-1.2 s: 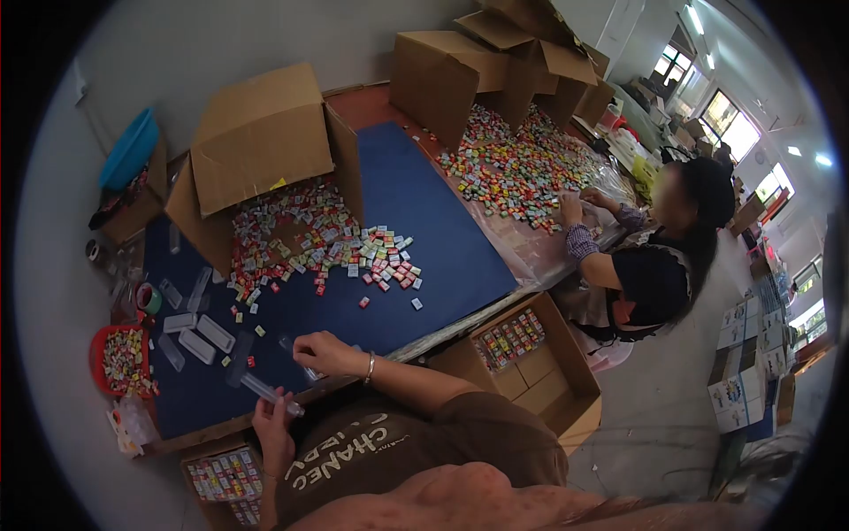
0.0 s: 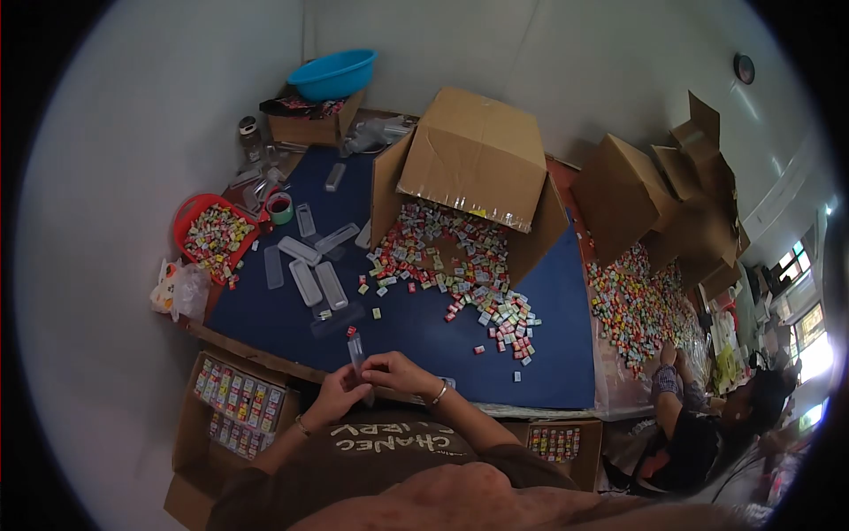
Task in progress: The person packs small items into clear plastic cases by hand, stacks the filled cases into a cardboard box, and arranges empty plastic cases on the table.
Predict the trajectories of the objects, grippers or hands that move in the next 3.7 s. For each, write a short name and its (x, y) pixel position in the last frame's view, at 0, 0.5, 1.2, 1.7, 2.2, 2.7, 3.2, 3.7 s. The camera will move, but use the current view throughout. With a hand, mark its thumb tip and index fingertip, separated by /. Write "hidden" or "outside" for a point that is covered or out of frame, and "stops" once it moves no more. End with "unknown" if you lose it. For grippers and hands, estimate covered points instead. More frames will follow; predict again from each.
clear plastic case: (357, 356) (344, 357) (306, 316) stops
clear plastic case half: hidden (362, 347) (351, 324) (341, 307) stops
left hand: (368, 388)/(367, 367) (353, 379)/(355, 363) (309, 337)/(291, 318) (306, 342)/(284, 325) (320, 348)/(298, 334) (321, 350)/(303, 339) stops
right hand: (363, 377)/(363, 378) (368, 357)/(371, 361) (348, 317)/(341, 316) (291, 181)/(286, 181) (281, 116)/(283, 113) (301, 101)/(299, 97) (299, 108)/(298, 108) (311, 100)/(310, 101)

